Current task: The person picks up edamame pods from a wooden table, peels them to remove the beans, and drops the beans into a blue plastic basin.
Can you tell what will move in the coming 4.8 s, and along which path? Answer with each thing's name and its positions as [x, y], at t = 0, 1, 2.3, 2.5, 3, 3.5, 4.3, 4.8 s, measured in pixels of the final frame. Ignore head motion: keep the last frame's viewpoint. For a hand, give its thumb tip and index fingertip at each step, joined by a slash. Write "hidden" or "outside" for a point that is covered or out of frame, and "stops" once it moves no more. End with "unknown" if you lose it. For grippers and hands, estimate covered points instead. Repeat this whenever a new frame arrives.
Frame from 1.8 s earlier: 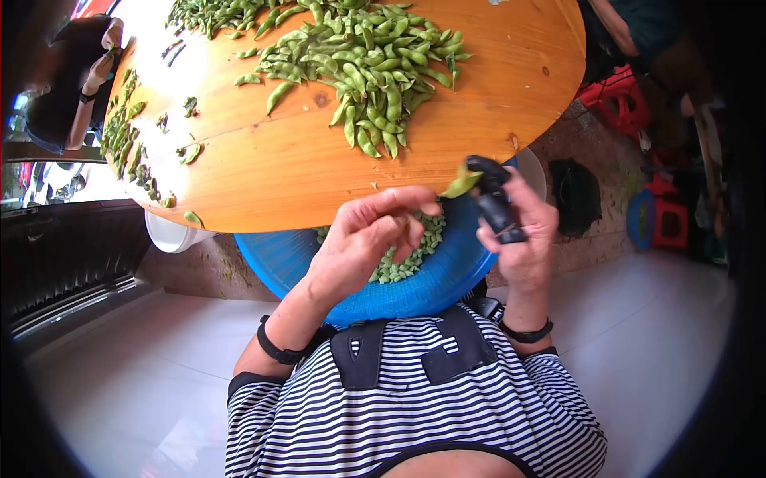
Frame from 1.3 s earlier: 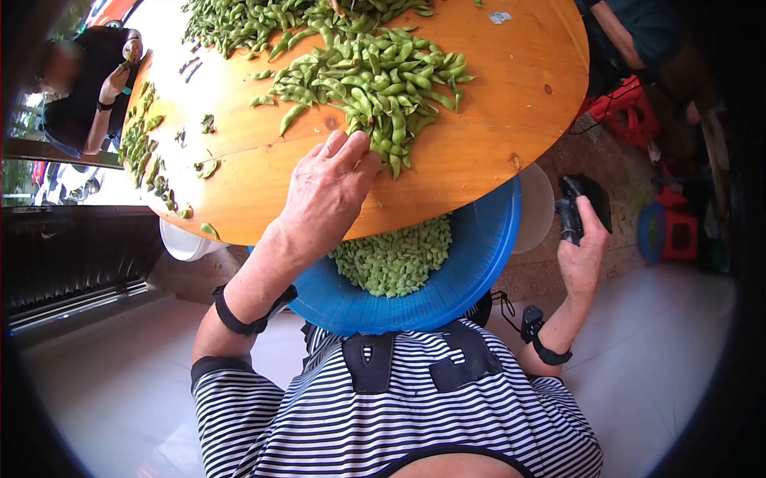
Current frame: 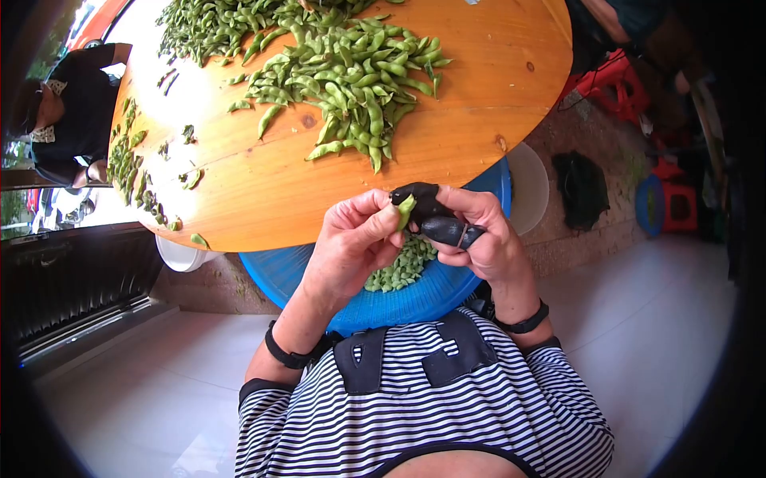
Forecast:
green edamame pod: hidden hidden [345, 161] [389, 197] [399, 215] [398, 220] [404, 211] [406, 220]
left hand: [392, 215]/[394, 215] [390, 203]/[404, 202] [344, 176]/[344, 168] [381, 209]/[386, 204] [392, 221]/[393, 218] [404, 222]/[404, 219] [409, 228]/[406, 213] [396, 217]/[416, 230]
right hand: [449, 236]/[416, 216] [431, 239]/[416, 199] [483, 223]/[457, 192] [437, 239]/[408, 207] [438, 231]/[413, 205] [441, 244]/[417, 220] [441, 234]/[419, 206] [453, 228]/[420, 210]

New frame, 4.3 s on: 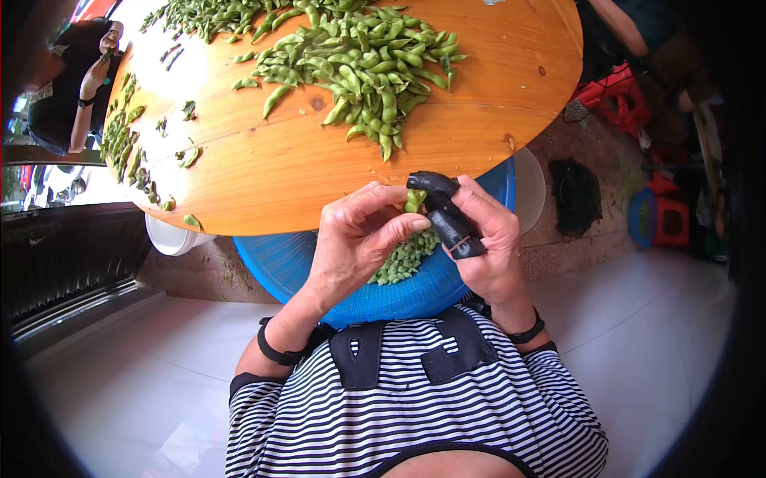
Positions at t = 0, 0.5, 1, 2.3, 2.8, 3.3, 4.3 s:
green edamame pod: [414, 201] [417, 210] [407, 217] hidden hidden hidden hidden
green edamame pod: hidden hidden hidden [403, 189] [408, 191] [416, 208] [416, 204]
left hand: [418, 219]/[416, 203] [407, 206]/[426, 221] [403, 220]/[415, 211] [400, 198]/[392, 194] [402, 201]/[392, 198] [408, 211]/[393, 211] [403, 195]/[415, 197]
right hand: [450, 227]/[432, 196] [464, 221]/[431, 201] [447, 238]/[428, 212] [442, 233]/[425, 202] [439, 226]/[425, 198] [450, 234]/[423, 207] [462, 227]/[436, 199]

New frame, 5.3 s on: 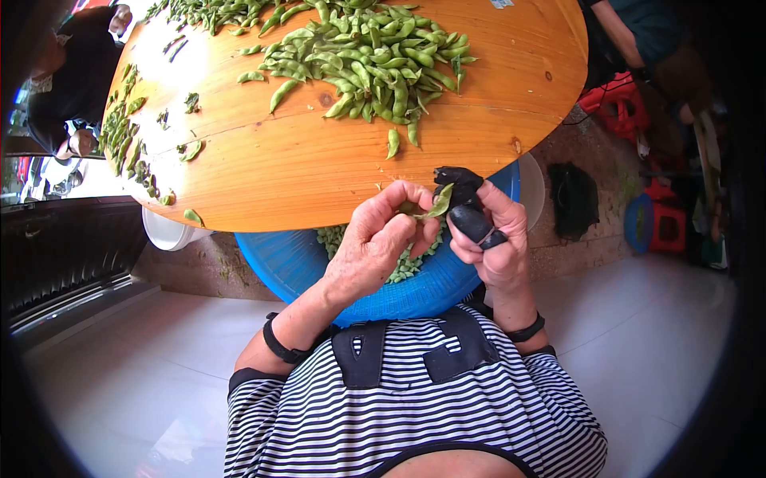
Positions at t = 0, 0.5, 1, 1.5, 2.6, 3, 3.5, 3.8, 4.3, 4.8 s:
green edamame pod: [438, 203] [473, 202] [543, 202] [559, 187] hidden hidden hidden hidden hidden hidden
green edamame pod: [393, 143] [393, 143] [393, 143] hidden [423, 169] [437, 176] [406, 208] [390, 224] hidden hidden
green edamame pod: [413, 134] [413, 134] [413, 134] [413, 134] [413, 134] [413, 134] [413, 134] [413, 134] [413, 134] [439, 145]
left hand: [414, 217]/[428, 204] [415, 220]/[432, 208] [434, 202]/[444, 193] [385, 149]/[378, 143] [423, 175]/[420, 173] [436, 177]/[430, 181] [377, 244]/[380, 241] [392, 235]/[383, 236] [509, 204]/[524, 194] [423, 136]/[417, 126]
right hand: [469, 220]/[450, 178] [506, 202]/[490, 167] [561, 208]/[563, 174] [575, 214]/[583, 189] [463, 226]/[444, 190] [490, 207]/[455, 191] [487, 221]/[485, 194] [479, 240]/[468, 212] [602, 232]/[623, 185] [546, 203]/[551, 157]

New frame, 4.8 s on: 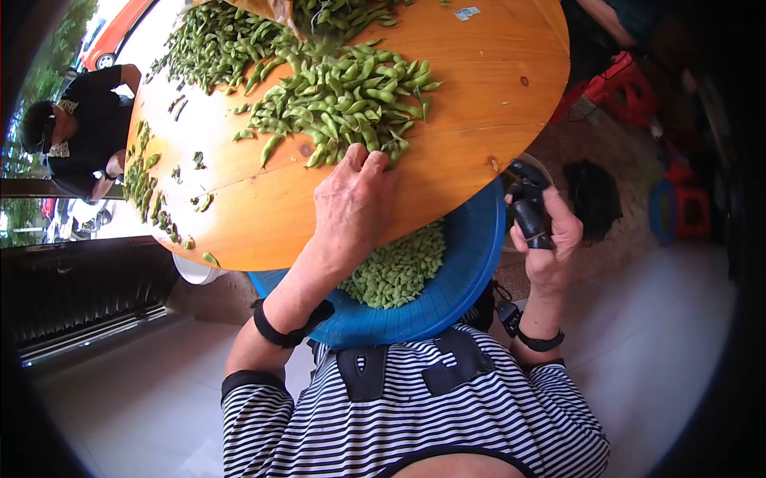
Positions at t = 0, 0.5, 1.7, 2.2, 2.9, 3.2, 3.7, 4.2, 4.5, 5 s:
green edamame pod: [402, 182] [422, 193] hidden [411, 225] [394, 212] [395, 208] [395, 206] [399, 212] [402, 213] [410, 211]
left hand: [392, 174]/[385, 166] [404, 209]/[409, 214] [401, 225]/[394, 213] [414, 233]/[404, 226] [384, 214]/[401, 205] [385, 214]/[399, 196] [389, 217]/[404, 199] [383, 217]/[395, 211] [390, 223]/[398, 219] [393, 228]/[400, 222]
right hand: [524, 222]/[524, 174] [448, 225]/[430, 200] [439, 249]/[415, 227] [440, 255]/[418, 232] [423, 264]/[412, 219] [420, 260]/[412, 218] [422, 246]/[412, 214] [430, 242]/[415, 221] [440, 235]/[417, 229] [448, 228]/[419, 217]

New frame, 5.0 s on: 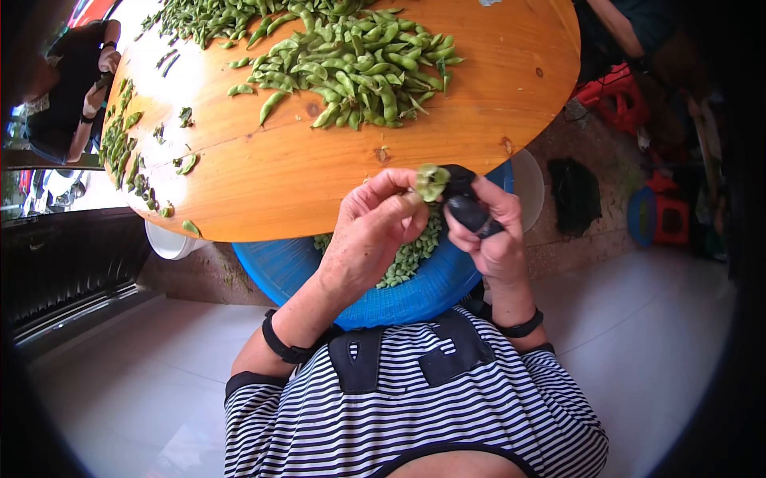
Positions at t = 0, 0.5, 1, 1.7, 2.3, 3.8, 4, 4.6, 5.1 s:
green edamame pod: hidden hidden hidden hidden [421, 154] [403, 186] [399, 185] [409, 187] [551, 178]
left hand: [416, 198]/[424, 191] [353, 180]/[362, 158] [550, 220]/[558, 151] [361, 103]/[391, 92] [411, 168]/[416, 154] [393, 173]/[412, 200] [396, 186]/[415, 189] [408, 193]/[430, 167] [403, 224]/[426, 213]
right hand: [471, 203]/[442, 188] [580, 225]/[579, 203] [590, 185]/[587, 157] [413, 215]/[387, 181] [467, 178]/[439, 144] [434, 235]/[425, 188] [426, 242]/[421, 193] [442, 225]/[436, 185] [569, 208]/[570, 186]

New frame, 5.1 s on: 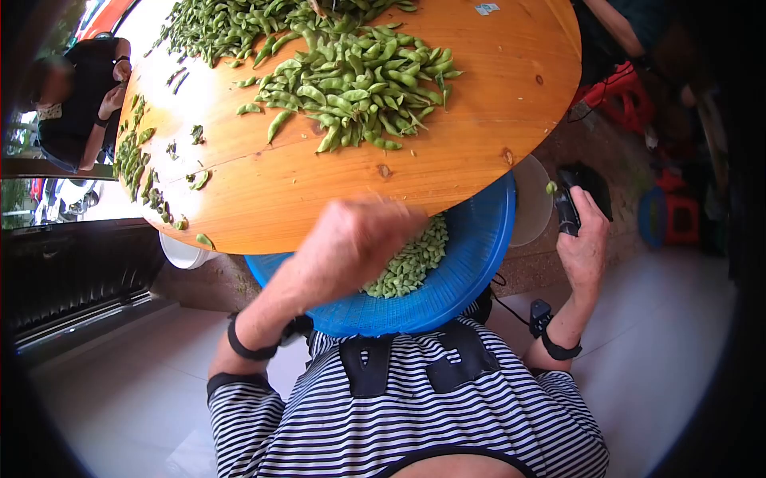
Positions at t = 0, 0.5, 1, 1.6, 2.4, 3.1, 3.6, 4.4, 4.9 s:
green edamame pod: [387, 143] [411, 175] [417, 183] [420, 215] [405, 218] [417, 216] [419, 214] [439, 215] [441, 234]
left hand: [403, 238]/[425, 226] [392, 190]/[393, 186] [408, 201]/[404, 196] [427, 226]/[420, 204] [392, 217]/[407, 182] [409, 226]/[410, 215] [414, 218]/[416, 215] [417, 224]/[422, 219] [421, 229]/[434, 226]
right hand: [570, 216]/[571, 194] [469, 229]/[448, 204] [447, 221]/[422, 212] [449, 248]/[424, 215] [435, 248]/[425, 220] [434, 226]/[436, 185] [426, 232]/[430, 202] [463, 217]/[452, 173] [459, 241]/[450, 196]

